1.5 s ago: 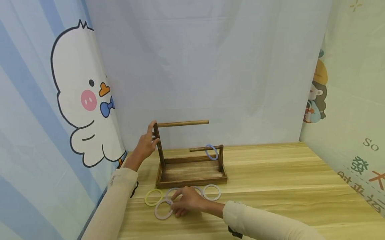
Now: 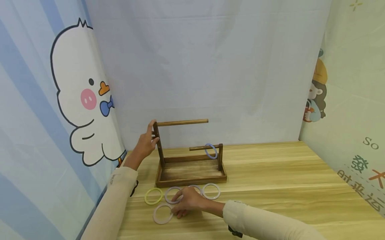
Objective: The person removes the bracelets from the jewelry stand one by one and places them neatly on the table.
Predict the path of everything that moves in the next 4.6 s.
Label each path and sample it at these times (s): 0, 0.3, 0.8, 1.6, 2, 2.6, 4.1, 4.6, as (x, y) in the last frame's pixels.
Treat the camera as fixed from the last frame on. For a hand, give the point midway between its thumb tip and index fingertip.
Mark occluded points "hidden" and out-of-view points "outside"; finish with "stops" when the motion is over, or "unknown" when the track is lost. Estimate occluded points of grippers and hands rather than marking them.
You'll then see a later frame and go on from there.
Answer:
right hand: (171, 202) (171, 201) (171, 201) (176, 193) (183, 188) (194, 181) (208, 164) (209, 160)

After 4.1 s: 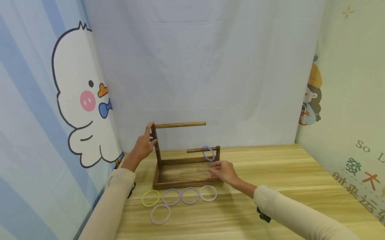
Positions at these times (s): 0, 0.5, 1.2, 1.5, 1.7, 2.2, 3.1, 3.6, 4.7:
blue bracelet: (208, 153) (207, 153) (206, 154) (205, 153) (204, 154) (200, 155) (189, 156) (188, 164) (184, 189)
right hand: (205, 165) (206, 162) (204, 158) (203, 158) (202, 159) (199, 158) (191, 159) (191, 164) (186, 187)

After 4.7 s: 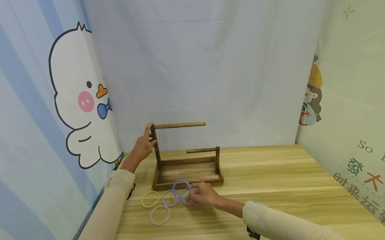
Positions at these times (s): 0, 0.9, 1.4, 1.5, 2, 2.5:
blue bracelet: (182, 190) (178, 205) (177, 209) (177, 209) (177, 211) (178, 213)
right hand: (185, 188) (182, 199) stops

